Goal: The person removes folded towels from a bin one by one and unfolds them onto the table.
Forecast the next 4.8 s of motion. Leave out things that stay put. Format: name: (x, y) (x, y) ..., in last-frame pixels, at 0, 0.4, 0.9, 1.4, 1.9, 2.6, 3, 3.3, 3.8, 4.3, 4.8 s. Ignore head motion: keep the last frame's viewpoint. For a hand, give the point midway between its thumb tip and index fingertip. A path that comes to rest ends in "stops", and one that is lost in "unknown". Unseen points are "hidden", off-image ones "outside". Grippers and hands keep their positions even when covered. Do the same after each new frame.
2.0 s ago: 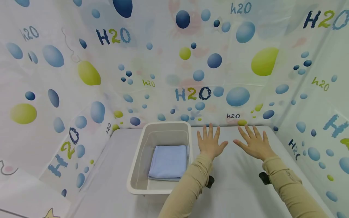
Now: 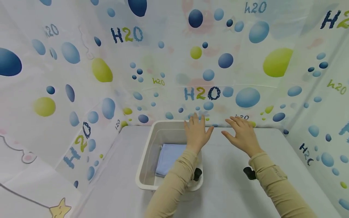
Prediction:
left hand: (203, 121) (190, 120) (173, 122) (162, 126) (154, 126) stops
right hand: (220, 127) (210, 124) (192, 122) (179, 121) (168, 124) (166, 125) (163, 134) (165, 141) (166, 143) (165, 145) (168, 150)

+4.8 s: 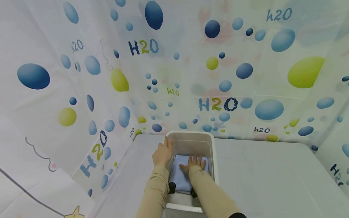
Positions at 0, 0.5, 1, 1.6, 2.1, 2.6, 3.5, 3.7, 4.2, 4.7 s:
light blue towel: (188, 173) (188, 173) (188, 173) (187, 175) (186, 173) (187, 170) (189, 156) (190, 151) (194, 142) (194, 132)
left hand: (165, 138) (164, 138) (165, 138) (165, 138) (165, 138) (165, 138) (165, 137) (163, 135) (164, 130) (168, 129)
right hand: (181, 161) (181, 161) (182, 161) (180, 163) (177, 159) (174, 157) (179, 142) (180, 137) (183, 127) (187, 114)

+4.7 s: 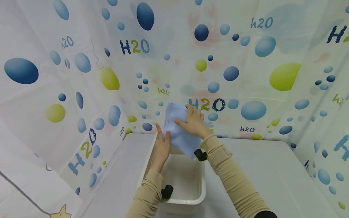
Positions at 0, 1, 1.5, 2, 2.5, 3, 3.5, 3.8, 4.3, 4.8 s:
light blue towel: (183, 128) (187, 120) (193, 123) (198, 126) (207, 131) (223, 133) (237, 138) (244, 143) (247, 152) (246, 159)
left hand: (158, 127) (175, 127) (178, 125) (179, 124) (187, 125) (201, 126) (216, 129) (221, 134) (224, 142) (226, 149)
right hand: (177, 113) (195, 103) (204, 103) (209, 109) (216, 120) (231, 125) (247, 130) (253, 135) (257, 144) (254, 152)

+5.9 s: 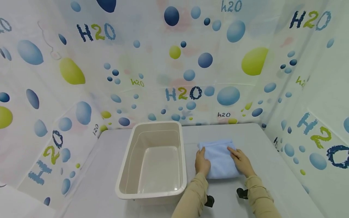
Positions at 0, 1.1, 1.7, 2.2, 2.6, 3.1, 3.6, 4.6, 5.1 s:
light blue towel: (219, 160) (218, 166) (218, 167) (219, 167) (218, 167) (218, 167) (218, 166) (218, 165) (217, 164)
left hand: (200, 154) (199, 160) (199, 162) (201, 160) (204, 160) (203, 160) (203, 161) (202, 163) (202, 166)
right hand: (225, 151) (224, 158) (224, 159) (226, 161) (226, 165) (222, 170) (219, 171) (219, 168) (219, 164)

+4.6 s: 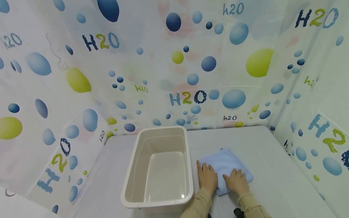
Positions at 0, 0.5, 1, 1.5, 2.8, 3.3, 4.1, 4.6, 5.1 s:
light blue towel: (225, 170) (224, 169) (223, 168) (220, 166) stops
left hand: (209, 168) (208, 172) (208, 175) (208, 177) (205, 173) (203, 175) stops
right hand: (226, 174) (226, 169) (223, 165) (221, 161) (209, 159) (197, 163) stops

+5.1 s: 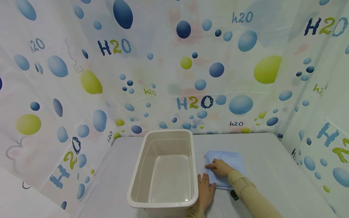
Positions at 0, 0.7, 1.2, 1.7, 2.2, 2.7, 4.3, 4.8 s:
light blue towel: (225, 170) (226, 170) (226, 169) (226, 170) (228, 170) (231, 169) hidden (244, 174)
left hand: (207, 179) (206, 177) (207, 178) (208, 179) (208, 179) (208, 179) (211, 178) (216, 173)
right hand: (204, 168) (204, 169) (209, 167) (211, 165) (221, 159) (235, 155) unknown

